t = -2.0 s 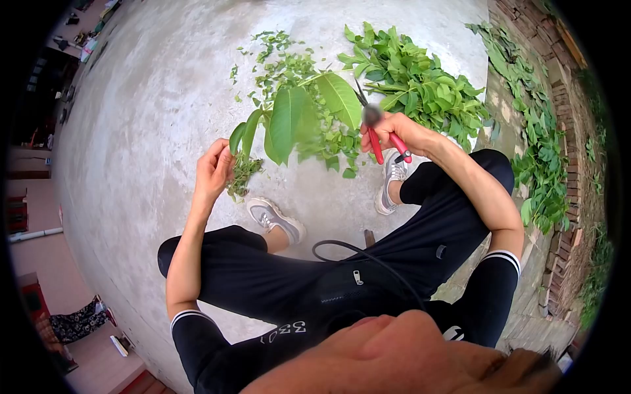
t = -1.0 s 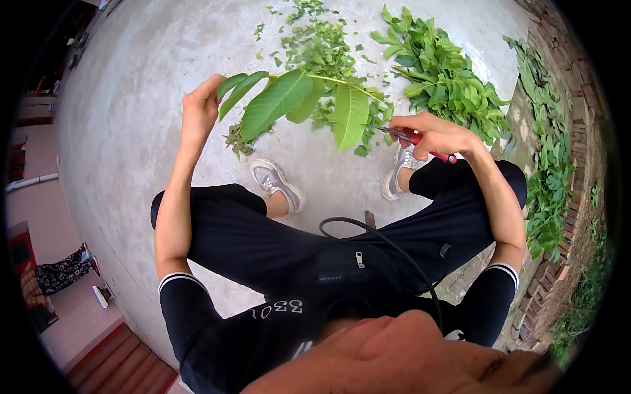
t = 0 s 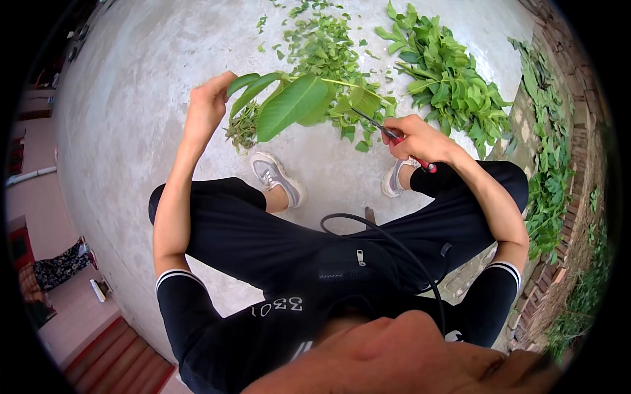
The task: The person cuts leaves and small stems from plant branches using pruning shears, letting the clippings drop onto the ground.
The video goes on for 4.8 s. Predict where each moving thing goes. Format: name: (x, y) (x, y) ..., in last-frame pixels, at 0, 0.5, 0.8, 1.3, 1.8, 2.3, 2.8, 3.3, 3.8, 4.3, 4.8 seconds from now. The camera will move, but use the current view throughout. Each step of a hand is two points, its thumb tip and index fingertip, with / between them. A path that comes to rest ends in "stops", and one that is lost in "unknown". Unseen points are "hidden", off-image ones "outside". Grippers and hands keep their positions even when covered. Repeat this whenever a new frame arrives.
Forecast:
red-handled pruning shears: (391, 134) (406, 128) (410, 106) (415, 108) (413, 120) (398, 127) (400, 122) (403, 120) (392, 138) (408, 107) (398, 122)
leafy green branch: (298, 94) (303, 84) (287, 57) (301, 71) (303, 85) (309, 95) (320, 102) (306, 94) (290, 72) (296, 63) (313, 77)
left hand: (220, 93)/(232, 84) (229, 94)/(236, 92) (227, 89)/(235, 89) (222, 90)/(228, 76) (222, 94)/(231, 79) (233, 100)/(242, 85) (243, 106)/(251, 96) (248, 106)/(253, 101) (237, 97)/(241, 106) (232, 95)/(237, 93) (241, 104)/(249, 90)
right hand: (401, 152)/(400, 146) (407, 140)/(412, 145) (404, 117)/(405, 118) (427, 132)/(412, 113) (422, 137)/(412, 124) (408, 142)/(407, 142) (407, 137)/(407, 138) (411, 128)/(410, 128) (408, 139)/(406, 137) (413, 127)/(406, 115) (404, 139)/(400, 132)

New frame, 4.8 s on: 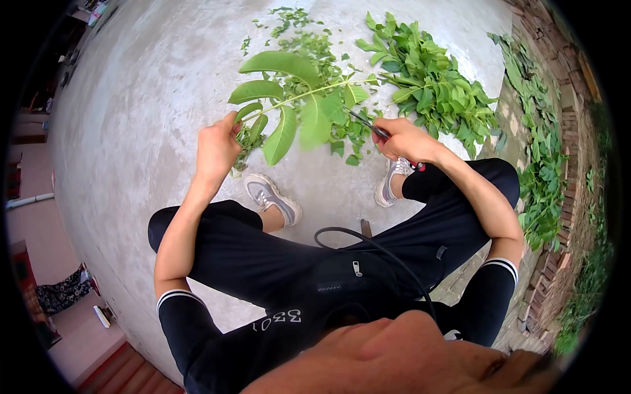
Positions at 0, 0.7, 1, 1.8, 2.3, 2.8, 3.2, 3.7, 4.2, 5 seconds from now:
red-handled pruning shears: (381, 133) (386, 117) (380, 120) (388, 119) (385, 125) (388, 128) (378, 128) (378, 130) (372, 124) (387, 117)
leafy green branch: (296, 98) (285, 84) (313, 100) (328, 112) (316, 107) (313, 105) (324, 115) (315, 107) (318, 110) (305, 95)
left hand: (229, 129)/(236, 115) (237, 126)/(235, 127) (252, 142)/(255, 136) (270, 156)/(277, 148) (273, 140)/(273, 143) (265, 130)/(267, 136) (277, 138)/(279, 145) (279, 137)/(280, 150) (284, 143)/(285, 156) (264, 131)/(267, 140)
right hand: (389, 149)/(383, 143) (397, 144)/(378, 129) (395, 147)/(366, 138) (392, 140)/(376, 132) (391, 145)/(387, 139) (401, 145)/(399, 129) (389, 146)/(389, 130) (386, 139)/(391, 138) (388, 133)/(385, 119) (401, 134)/(399, 123)

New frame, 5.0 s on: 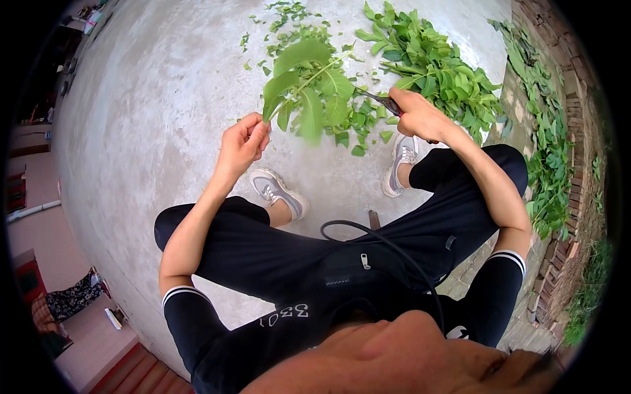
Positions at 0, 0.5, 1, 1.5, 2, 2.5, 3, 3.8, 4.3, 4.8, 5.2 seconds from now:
red-handled pruning shears: (390, 104) (378, 118) (375, 120) (385, 114) (386, 106) (382, 108) (381, 102) (379, 117) (373, 127) (384, 113) (374, 119)
leafy green branch: (306, 86) (317, 96) (321, 103) (306, 94) (323, 111) (327, 108) (319, 108) (315, 135) (306, 96) (324, 114) (316, 110)
left hand: (265, 124)/(269, 133) (278, 130)/(282, 138) (281, 138)/(282, 145) (268, 128)/(270, 137) (283, 136)/(286, 139) (289, 139)/(290, 150) (283, 138)/(283, 149) (285, 149)/(283, 160) (276, 126)/(280, 135) (290, 137)/(292, 147) (286, 133)/(287, 143)
right hand: (406, 122)/(403, 110) (394, 133)/(388, 118) (390, 129)/(388, 125) (399, 119)/(398, 112) (401, 113)/(402, 106) (394, 112)/(396, 109) (397, 111)/(395, 95) (391, 122)/(395, 117) (385, 151)/(372, 140) (393, 135)/(381, 127) (384, 143)/(372, 131)

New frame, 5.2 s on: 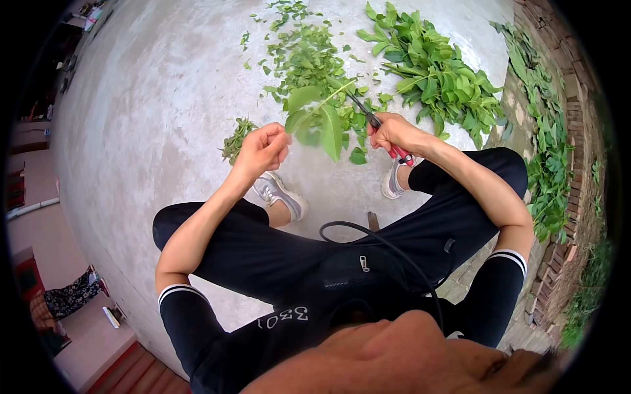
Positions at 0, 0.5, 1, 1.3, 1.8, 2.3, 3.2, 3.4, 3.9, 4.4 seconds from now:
red-handled pruning shears: (375, 122) (374, 121) (376, 118) (367, 135) (367, 127) (377, 122) (361, 130) (364, 130) (374, 116) (374, 119)
leafy green branch: (317, 112) (320, 110) (328, 109) (327, 108) (328, 101) (334, 110) (328, 109) (329, 109) (318, 118) (318, 128)
left hand: (286, 135)/(287, 145) (296, 132)/(298, 144) (305, 130)/(306, 141) (303, 123)/(305, 134) (311, 129)/(315, 138) (316, 141)/(315, 152) (311, 140)/(314, 144) (313, 142)/(314, 147) (300, 133)/(296, 144) (295, 141)/(290, 151)
right hand: (385, 146)/(373, 133) (380, 145)/(375, 138) (380, 141)/(382, 139) (383, 160)/(366, 150) (380, 142)/(357, 142) (382, 148)/(370, 138) (377, 153)/(350, 148) (377, 154)/(359, 148) (389, 131)/(388, 114) (394, 131)/(386, 113)

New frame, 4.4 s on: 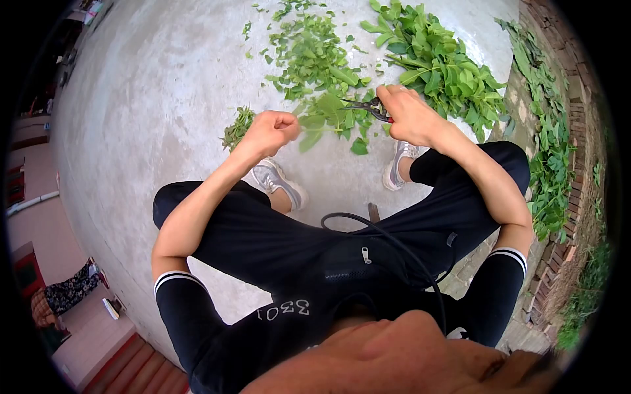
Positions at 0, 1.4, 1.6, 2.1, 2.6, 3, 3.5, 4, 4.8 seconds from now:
red-handled pruning shears: (378, 108) (367, 126) (370, 126) (371, 123) (373, 122) (365, 107) (376, 103) (363, 123) (359, 132)
leafy green branch: (320, 115) (322, 108) (327, 108) (314, 93) (316, 98) (320, 111) (327, 107) (318, 89) (311, 86)
left hand: (297, 128)/(292, 138) (305, 114)/(302, 127) (313, 117)/(312, 129) (302, 106)/(309, 115) (305, 107)/(309, 121) (307, 115)/(305, 122) (310, 115)/(308, 122) (305, 105)/(306, 112) (303, 105)/(308, 116)
right hand: (397, 121)/(390, 102) (384, 152)/(362, 141) (384, 151)/(370, 142) (380, 141)/(377, 132) (383, 128)/(384, 123) (384, 118)/(377, 92) (386, 114)/(385, 107) (382, 152)/(359, 143) (380, 156)/(355, 148)

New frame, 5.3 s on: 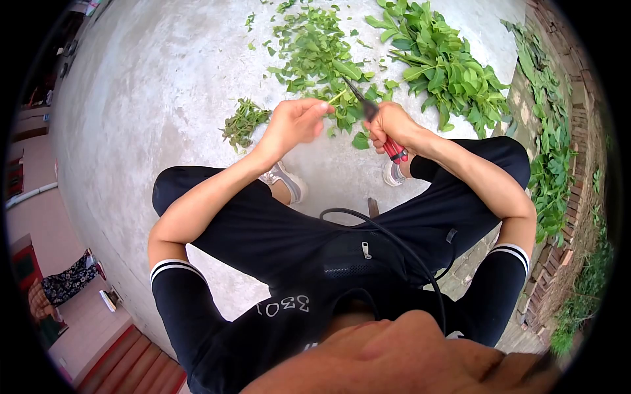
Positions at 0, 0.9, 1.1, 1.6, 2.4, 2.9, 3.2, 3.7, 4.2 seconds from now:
red-handled pruning shears: (373, 114) (365, 117) (366, 119) (382, 90) (515, 56) (506, 51) (453, 82) (395, 82) (385, 80)
leafy green branch: (335, 98) (329, 82) (331, 80) hidden hidden hidden hidden hidden hidden
long cut green leaf: (347, 70) (347, 70) (347, 70) (347, 70) (347, 70) (344, 62) (360, 37) (350, 41) (342, 53)
left hand: (323, 104)/(330, 111) (320, 88)/(318, 95) (324, 86)/(322, 94) (329, 67)/(329, 69) (331, 81)/(320, 85) (348, 67)/(344, 64) (357, 39)/(357, 48) (338, 51)/(345, 64) (328, 58)/(327, 60)
right hand: (379, 138)/(380, 136) (373, 146)/(360, 130) (376, 146)/(361, 131) (381, 109)/(381, 102) (523, 75)/(515, 66) (514, 74)/(486, 53) (460, 108)/(453, 91) (405, 110)/(384, 86) (395, 97)/(393, 102)

